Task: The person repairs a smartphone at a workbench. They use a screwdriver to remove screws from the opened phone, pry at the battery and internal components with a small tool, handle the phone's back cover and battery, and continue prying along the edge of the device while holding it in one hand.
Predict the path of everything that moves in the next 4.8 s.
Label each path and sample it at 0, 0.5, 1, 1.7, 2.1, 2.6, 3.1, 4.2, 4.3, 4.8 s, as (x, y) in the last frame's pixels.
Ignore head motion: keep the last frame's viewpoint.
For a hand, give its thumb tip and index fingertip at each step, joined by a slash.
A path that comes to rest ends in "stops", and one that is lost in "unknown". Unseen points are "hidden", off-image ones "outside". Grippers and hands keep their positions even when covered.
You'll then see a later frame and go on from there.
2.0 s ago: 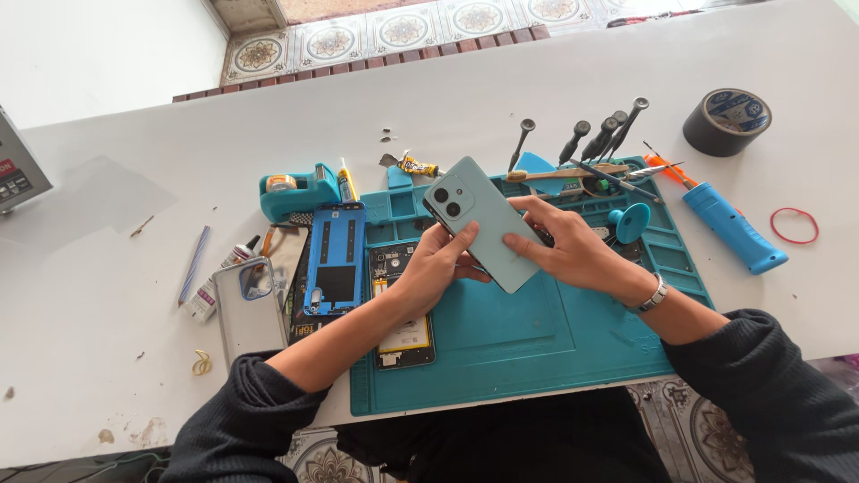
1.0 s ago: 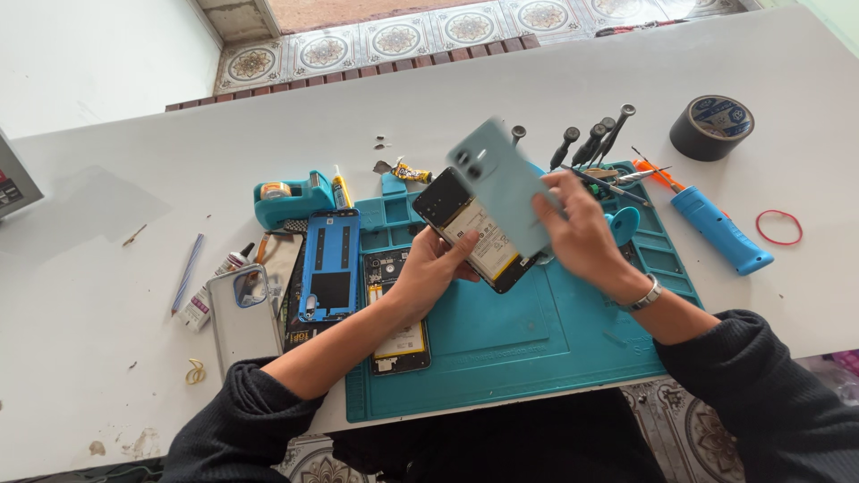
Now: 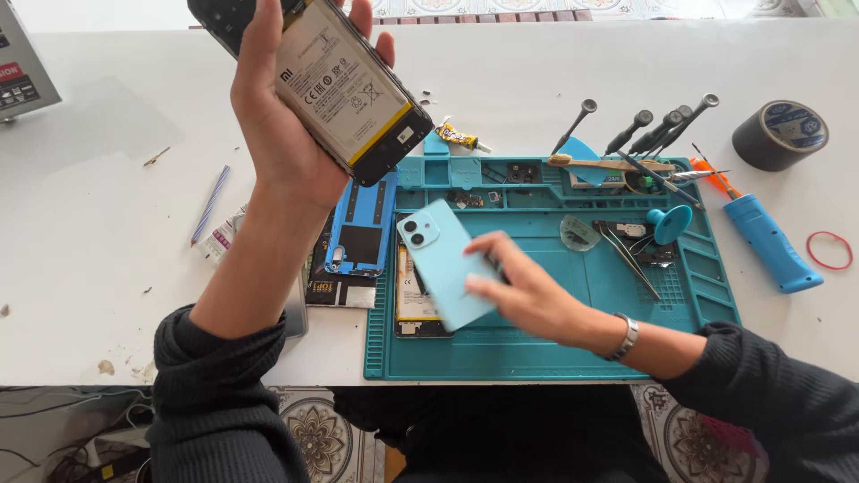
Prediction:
light blue phone back cover: (448, 264) (433, 284) (437, 292) stops
Xiaomi phone with white battery: (319, 70) (321, 74) (334, 82) (366, 103) (448, 208) (484, 227) (472, 216) (509, 178) (509, 178) (510, 162)
dark blue phone back cover: (361, 224) (361, 224) (355, 235) (510, 217) (514, 211) (512, 218) (492, 199) (525, 164) (524, 164) (529, 149)
left hand: (256, 13)/outside (253, 12)/outside (201, 42)/(340, 15) (250, 70)/(375, 34) (401, 151)/(482, 162) (476, 197)/(511, 198) (469, 197)/(493, 184) (442, 151)/(479, 133) (442, 151)/(478, 132) (437, 158)/(484, 155)
right hand: (470, 284)/(462, 255) (447, 322)/(426, 296) (395, 219)/(387, 224) (529, 213)/(538, 210) (530, 187)/(522, 213) (527, 197)/(524, 225) (512, 209)/(525, 197) (550, 181)/(554, 158) (559, 176)/(564, 150) (576, 165)/(562, 150)

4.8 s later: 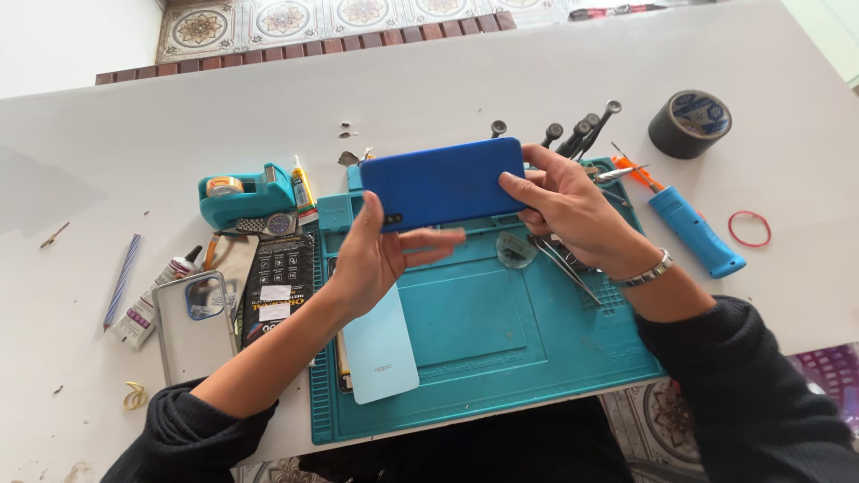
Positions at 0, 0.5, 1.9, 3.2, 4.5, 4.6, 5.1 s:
Xiaomi phone with white battery: (443, 184) (445, 196) (453, 202) (446, 193) (443, 204) (442, 205) (465, 197)
dark blue phone back cover: (443, 184) (445, 196) (453, 202) (446, 193) (443, 204) (442, 205) (465, 196)
left hand: (367, 193)/(417, 180) (387, 215)/(423, 227) (370, 200)/(418, 239) (362, 195)/(412, 217) (360, 195)/(404, 200) (359, 194)/(402, 207) (422, 255)/(398, 173)
right hand: (507, 179)/(492, 164) (505, 213)/(490, 176) (522, 185)/(504, 209) (524, 185)/(519, 213) (507, 192)/(511, 214) (505, 195)/(515, 219) (528, 185)/(532, 216)

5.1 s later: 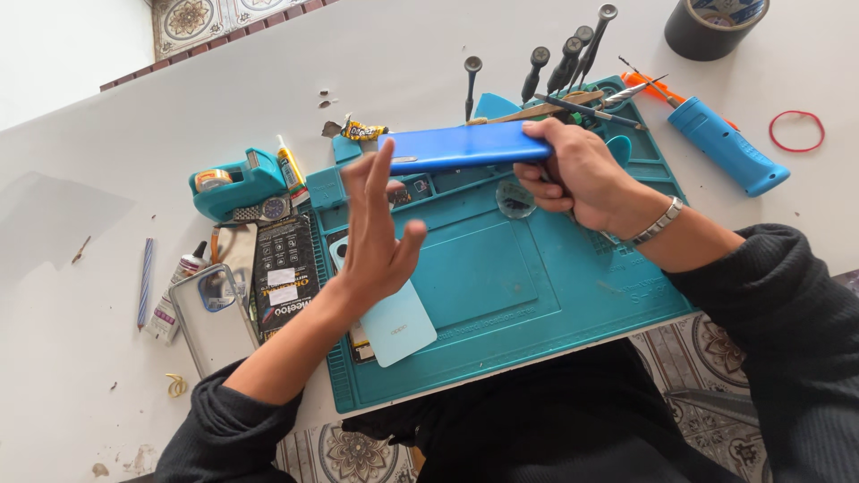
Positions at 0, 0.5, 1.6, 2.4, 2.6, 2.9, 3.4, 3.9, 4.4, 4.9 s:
Xiaomi phone with white battery: (464, 148) (459, 170) (463, 191) (456, 136) (451, 138) (455, 135) (475, 143) (470, 149) (468, 183) (473, 202)
dark blue phone back cover: (464, 146) (459, 167) (463, 167) (453, 132) (448, 134) (452, 131) (472, 138) (467, 143) (468, 185) (473, 202)
small black precision screwdriver: (548, 170) hidden (551, 173) (561, 146) (556, 149) (559, 147) (561, 150) (547, 168) hidden hidden
left hand: (421, 217)/(383, 135) (404, 186)/(399, 174) (405, 181)/(416, 173) (405, 181)/(427, 170) (408, 183)/(423, 178) (417, 189)/(429, 182) (438, 209)/(448, 192) (435, 204)/(439, 197) (356, 169)/(434, 165) (388, 174)/(431, 165)
right hand: (532, 123)/(540, 156) (526, 127)/(550, 185) (499, 181)/(502, 175) (519, 138)/(505, 144) (515, 141)/(496, 143) (519, 137)/(508, 144) (509, 151)/(511, 116) (499, 178)/(506, 188) (498, 197)/(480, 165) (508, 167)/(503, 185)

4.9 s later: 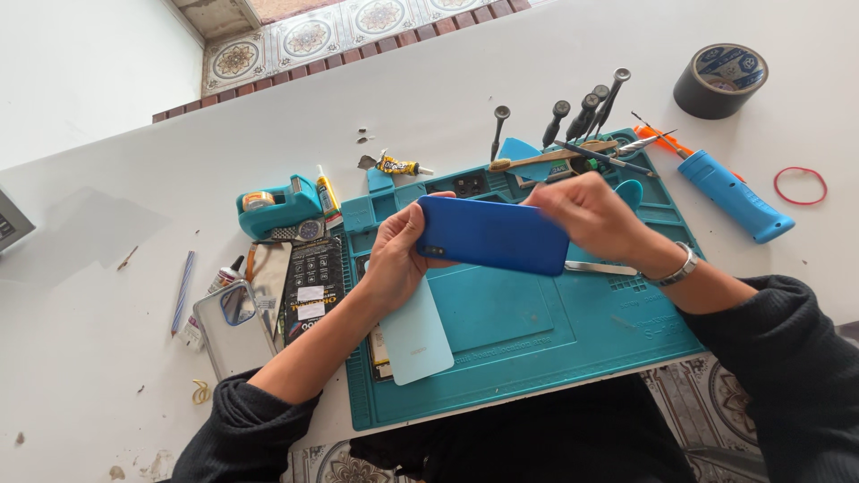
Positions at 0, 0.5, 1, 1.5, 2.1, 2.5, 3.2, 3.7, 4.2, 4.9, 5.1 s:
Xiaomi phone with white battery: (491, 236) (489, 238) (484, 246) (482, 257) (480, 262) (479, 268) (482, 260) (481, 255) (477, 220) stops
dark blue phone back cover: (491, 236) (489, 238) (484, 246) (482, 257) (480, 262) (479, 269) (482, 260) (481, 255) (477, 228) stops
left hand: (413, 205)/(453, 200) (417, 207)/(452, 205) (425, 220)/(453, 223) (432, 238)/(449, 231) (447, 245)/(455, 244) (477, 273)/(464, 263) (431, 238)/(449, 239) (437, 230)/(455, 229) (398, 222)/(471, 260) (448, 244)/(474, 236) (443, 230)/(474, 240)
right hand: (526, 205)/(520, 222) (514, 231)/(509, 228) (506, 253)/(511, 251) (503, 267)/(517, 262) (496, 278)/(499, 267) (494, 287)/(497, 276) (503, 277)/(524, 274) (502, 267)/(524, 268) (508, 248)/(486, 214) (508, 254)/(484, 213) (501, 266)/(507, 182)

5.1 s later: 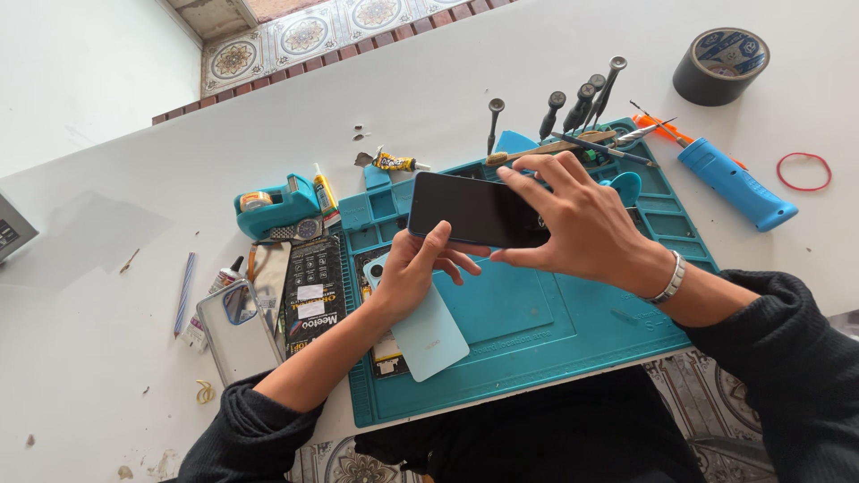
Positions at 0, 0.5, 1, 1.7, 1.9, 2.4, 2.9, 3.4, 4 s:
Xiaomi phone with white battery: (479, 212) (481, 220) (476, 254) (466, 258) (463, 236) (474, 236) (477, 232) (475, 226) (473, 216)
dark blue phone back cover: (476, 221) (477, 228) (471, 262) (466, 258) (469, 220) (474, 235) (477, 225) (475, 219) (473, 216)
small black precision screwdriver: hidden (544, 226) (531, 249) (531, 245) hidden hidden hidden hidden hidden
left hand: (442, 225)/(474, 235) (459, 242)/(459, 209) (449, 246)/(448, 211) (446, 226)/(466, 203) (445, 220)/(459, 199) (445, 233)/(445, 226) (431, 220)/(439, 186) (358, 180)/(382, 184) (414, 196)/(429, 200)
right hand: (501, 260)/(505, 176) (504, 267)/(502, 195) (502, 291)/(492, 246) (500, 269)/(512, 252) (499, 248)/(521, 237) (503, 256)/(535, 247) (502, 250)/(516, 241) (501, 242)/(506, 232) (529, 219)/(493, 201)

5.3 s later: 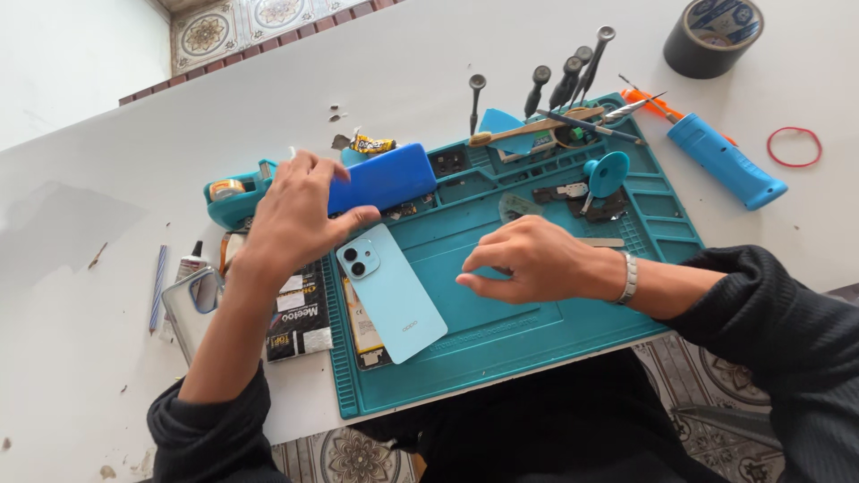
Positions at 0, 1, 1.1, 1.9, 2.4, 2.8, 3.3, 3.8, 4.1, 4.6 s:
light blue phone back cover: (392, 293) (397, 329) (397, 331) (423, 210) (458, 177) (482, 161) (482, 131) (487, 123) (491, 134) (473, 171)
opened phone with yellow-edged battery and black patch: (368, 315) (375, 344) (374, 345) (427, 250) (424, 257) (436, 268) (436, 244) (399, 225) (395, 223) (384, 209)
small black precision screwdriver: hidden (509, 242) (511, 241) (537, 198) (554, 171) (560, 191) (559, 191) (566, 207) (568, 190) (571, 158)
left hand: (377, 227)/(340, 183) (365, 338)/(383, 251) (368, 335)/(390, 250) (400, 215)/(389, 171) (401, 272)/(405, 174) (436, 303)/(445, 175) (400, 219)/(452, 188) (340, 181)/(426, 168) (331, 186)/(418, 158) (398, 193)/(414, 159)
right hand: (468, 285)/(473, 275) (476, 258)/(479, 252) (476, 256)/(478, 248) (479, 225)/(483, 211) (521, 159)/(522, 152) (546, 134)/(540, 131) (556, 120)/(546, 119) (558, 116)/(552, 116) (551, 124)/(549, 109) (526, 143)/(531, 150)

